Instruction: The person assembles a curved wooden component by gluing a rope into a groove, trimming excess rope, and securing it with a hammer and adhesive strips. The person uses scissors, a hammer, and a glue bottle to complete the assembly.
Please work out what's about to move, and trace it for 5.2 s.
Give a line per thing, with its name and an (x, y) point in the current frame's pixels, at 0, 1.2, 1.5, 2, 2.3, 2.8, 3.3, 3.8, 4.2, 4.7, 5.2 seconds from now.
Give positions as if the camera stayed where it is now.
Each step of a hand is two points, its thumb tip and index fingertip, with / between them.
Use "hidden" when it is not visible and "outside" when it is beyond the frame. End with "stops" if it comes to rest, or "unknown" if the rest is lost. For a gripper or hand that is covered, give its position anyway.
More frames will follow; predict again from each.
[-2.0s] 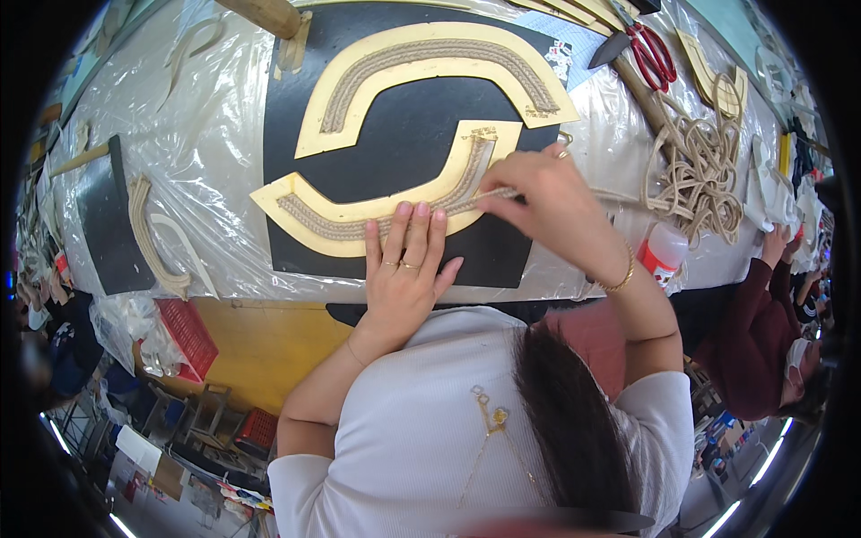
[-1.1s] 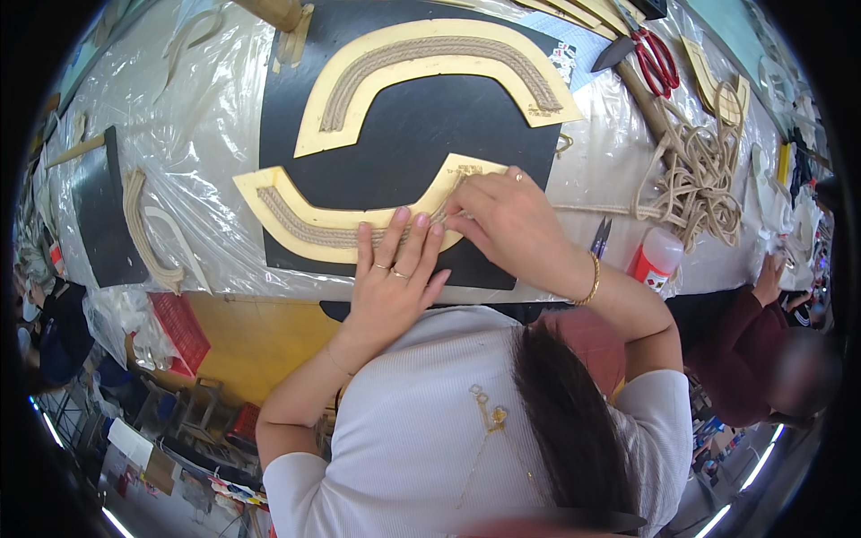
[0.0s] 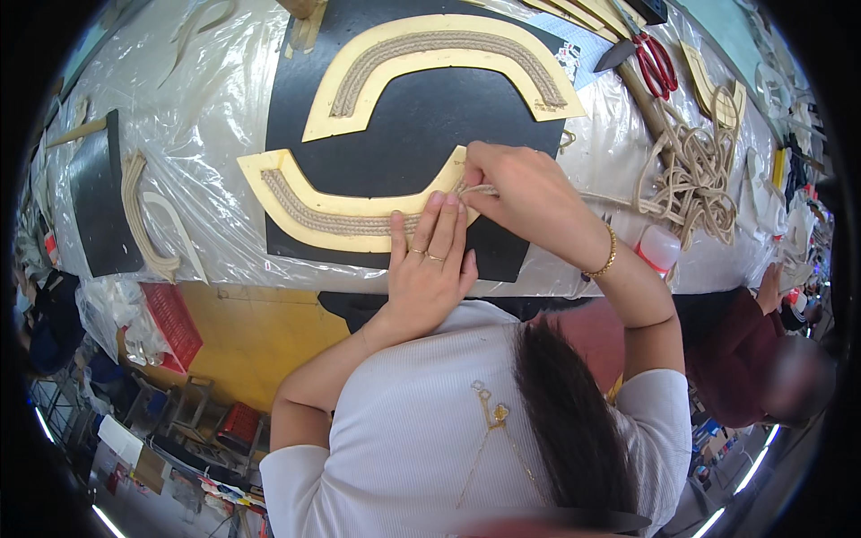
curved wooden template: (366, 226) (367, 226) (356, 224) (357, 240) (359, 242) (356, 244) (359, 243) (397, 247) (404, 234) (416, 237) (400, 236)
long tangled beige rope: (691, 179) (674, 195) stops
red-handled scissors: (640, 42) (643, 36) (633, 36) (597, 236) (585, 244) (550, 230) (564, 228) (632, 38) (642, 37) stops
wooden-handled hammer: (638, 87) (638, 87) (638, 87) (638, 87) (638, 87) (638, 87) (638, 87) (638, 87) (636, 90) (700, 74) (347, 192)
curved beige rope strip: (366, 226) (367, 226) (356, 225) (357, 241) (359, 242) (357, 244) (360, 243) (398, 247) (404, 234) (416, 237) (400, 236)
left hand: (463, 257)/(461, 209) (464, 230)/(466, 190) (461, 230)/(468, 195) (464, 255)/(476, 219) (466, 264)/(483, 228) (473, 266)/(463, 241) (470, 261)/(462, 235) (499, 246)/(514, 203) (507, 246)/(522, 205) (385, 252)/(372, 213) (389, 248)/(372, 221)
right hand: (472, 194)/(481, 181) (615, 63)/(630, 49) (650, 66)/(657, 52) (593, 262)/(615, 220) (576, 282)/(603, 234) (544, 268)/(576, 224) (561, 239)/(580, 224) (625, 58)/(647, 54) (631, 93)/(637, 75) (685, 58)/(690, 44) (397, 178)/(339, 140)

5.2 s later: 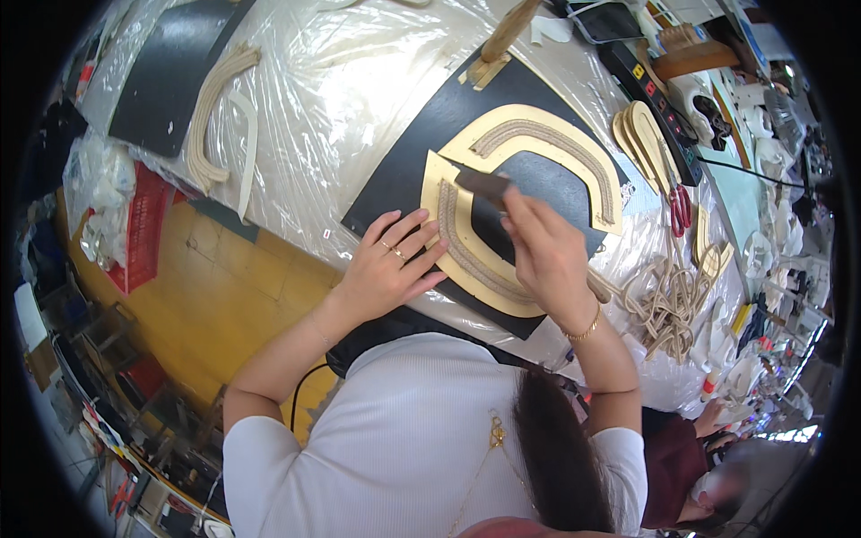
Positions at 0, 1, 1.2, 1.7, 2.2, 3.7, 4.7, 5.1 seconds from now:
wooden-handled hammer: (518, 213) (522, 263) (493, 263) (505, 290) (524, 300) (558, 346) (568, 339) (598, 347)
left hand: (436, 274)/(441, 244) (428, 262)/(420, 231) (408, 234)/(413, 216) (403, 213)/(412, 181) (432, 219)/(441, 195) (431, 291)/(459, 270) (470, 315)/(496, 285) (480, 322)/(515, 290)
right hand: (504, 222)/(499, 173) (496, 262)/(482, 213) (495, 267)/(477, 231) (499, 278)/(485, 242) (508, 296)/(496, 256) (530, 327)/(529, 297) (546, 337)/(552, 306) (566, 338)/(580, 308)

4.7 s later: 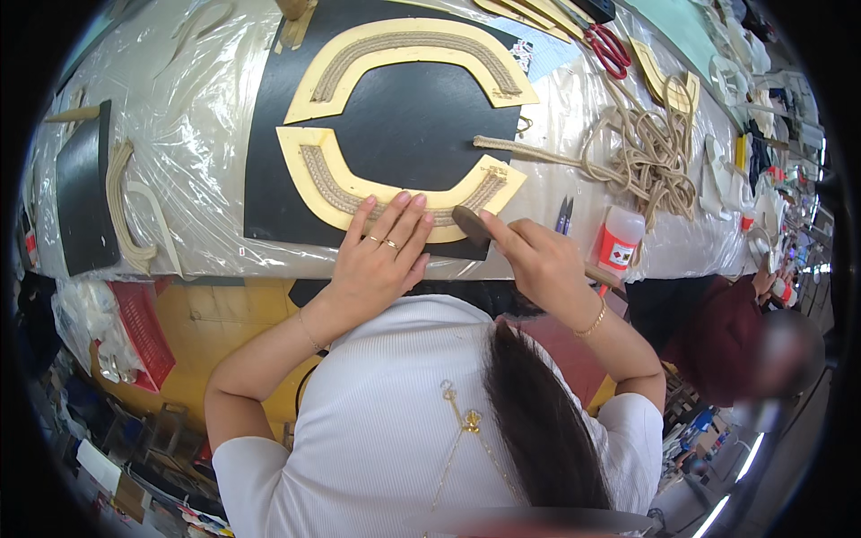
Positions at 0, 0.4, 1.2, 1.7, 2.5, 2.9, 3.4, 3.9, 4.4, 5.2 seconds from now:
curved wooden template: (409, 39) (409, 39) (409, 39) (409, 39) (419, 52) (420, 52) (422, 50) (430, 45) (427, 47) (420, 43)
wooden-handled hammer: (514, 242) (551, 239) (542, 219) (592, 94) (538, 74) (546, 43) (468, 32) (409, 66) (386, 105) (479, 75)
curved beige rope strip: (378, 217) (387, 214) (372, 213) (397, 216) stops
left hand: (419, 260)/(426, 218) (435, 262)/(449, 213) (438, 262)/(450, 216) (353, 138)/(324, 93) (344, 125)/(301, 92) (348, 128)/(305, 96) (349, 127)/(307, 93) (350, 122)/(310, 90) (352, 125)/(310, 92) (377, 81)/(342, 33)
right hand: (507, 249)/(490, 212) (531, 240)/(523, 201) (528, 220)/(522, 180) (581, 108)/(593, 71) (536, 83)/(529, 46) (517, 61)/(515, 21) (460, 51)/(448, 5) (406, 73)/(376, 40) (372, 115)/(340, 78) (456, 71)/(445, 29)

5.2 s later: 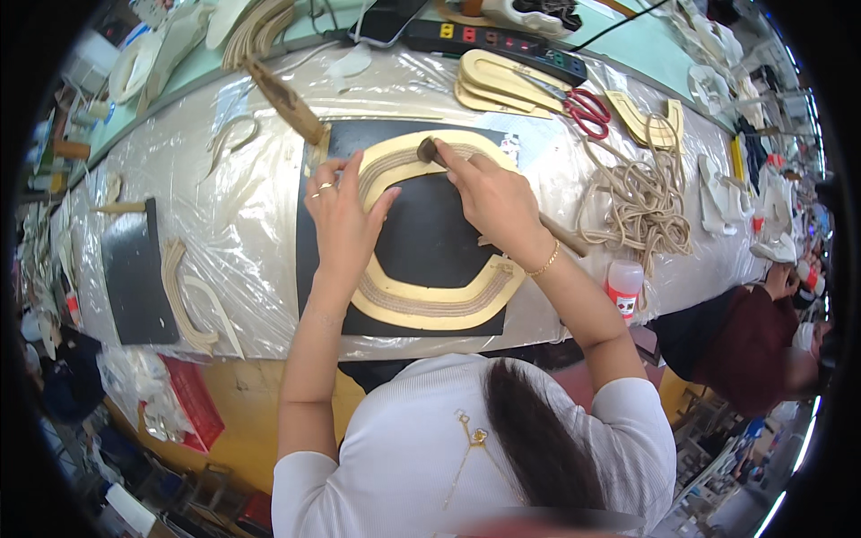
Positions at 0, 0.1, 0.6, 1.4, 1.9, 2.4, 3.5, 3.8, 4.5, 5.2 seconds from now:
curved wooden template: (430, 308) (430, 308) (430, 308) (430, 308) (430, 308) (430, 308) (430, 308) (430, 308) (413, 314) (418, 300)
wooden-handled hammer: (474, 180) (488, 166) (545, 211) (569, 167) stops
curved beige rope strip: (414, 155) (414, 155) (414, 155) (414, 155) (390, 163) (422, 122) (417, 202) (300, 253) (306, 333) (306, 336)
curved beige rope strip: (430, 308) (430, 308) (430, 308) (430, 308) (430, 308) (430, 308) (430, 308) (407, 306) (400, 301) (399, 284)
left hand: (393, 193)/(356, 154) (408, 179)/(382, 136) (427, 173)/(420, 142) (394, 179)/(374, 149) (394, 180)/(374, 156) (395, 197)/(383, 160) (219, 265)/(318, 199) (208, 240)/(232, 233) (369, 296)/(346, 264) (385, 296)/(352, 255)
right hand: (456, 177)/(439, 141) (473, 169)/(465, 130) (529, 208)/(533, 167) (536, 156)/(539, 130) (403, 174)/(397, 149) (457, 120)/(458, 109) (451, 174)/(459, 155) (406, 293)/(423, 281) (398, 307)/(400, 283) (412, 281)/(415, 275)

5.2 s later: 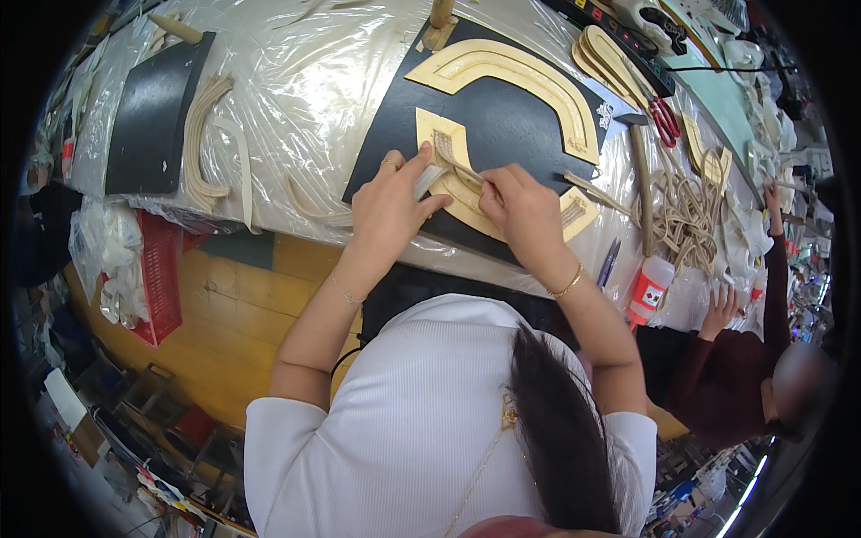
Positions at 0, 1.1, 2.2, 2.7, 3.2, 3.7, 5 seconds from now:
curved wooden template: (479, 215) (486, 224) (566, 228) stops
curved beige rope strip: (339, 217) (333, 215) (500, 102) (492, 109) (543, 166) (550, 167) (563, 186)
curved beige rope strip: (479, 184) (730, 271) (579, 137) (566, 133) (647, 177) (652, 168) (653, 193)
red and white glue bottle: (648, 291) (648, 291) (648, 291) (647, 286) (767, 147) (756, 100) (753, 120)
left hand: (444, 201)/(424, 147) (432, 203)/(417, 150) (505, 66)/(491, 9) (521, 84)/(522, 18) (600, 130)/(598, 65) (605, 146)/(609, 77) (612, 165)/(616, 106)
right hand: (485, 191)/(491, 186) (768, 286)/(756, 227) (558, 164)/(577, 146) (633, 301)/(656, 287) (793, 234)/(754, 81) (813, 193)/(783, 76) (807, 210)/(742, 63)

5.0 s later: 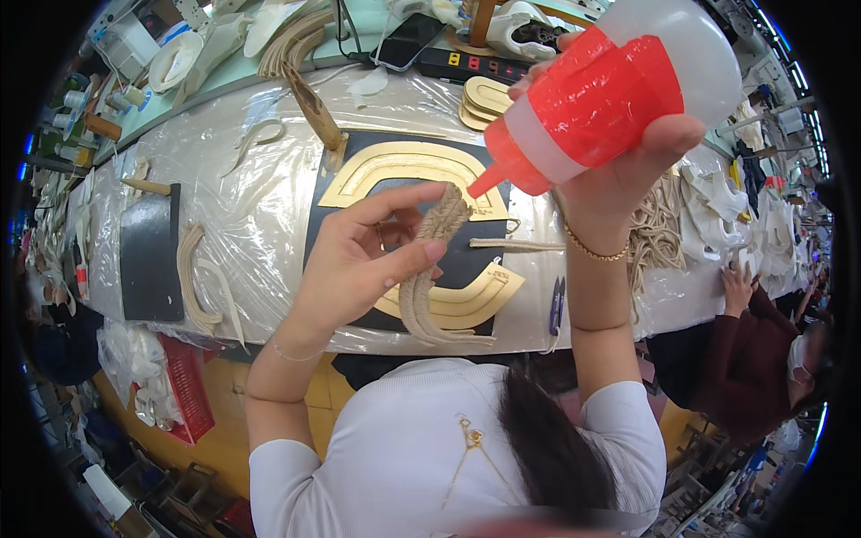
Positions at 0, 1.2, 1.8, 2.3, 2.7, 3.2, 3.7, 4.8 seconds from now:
curved beige rope strip: (414, 280) (417, 284) (414, 282) (417, 283) (422, 292) (421, 284) (354, 263) (384, 251)
curved beige rope strip: (425, 285) (426, 288) (424, 287) (427, 288) (431, 297) (431, 289) (366, 270) (399, 249)
red and white glue bottle: (601, 105) (591, 90) (621, 135) (634, 146) (583, 126) (603, 150) (656, 158) (578, 148)
left hand: (442, 250)/(442, 188) (450, 260)/(452, 192) (434, 259)/(436, 192) (442, 252)/(424, 204) (450, 260)/(428, 217) (445, 247)/(417, 208) (307, 203)/(285, 193) (414, 272)/(388, 243)
right hand: (715, 165)/(569, 45) (707, 124)/(586, 31) (741, 225)/(619, 57) (723, 258)/(648, 67) (707, 184)/(561, 46) (683, 206)/(573, 67) (730, 203)/(633, 106) (653, 178)/(547, 93)

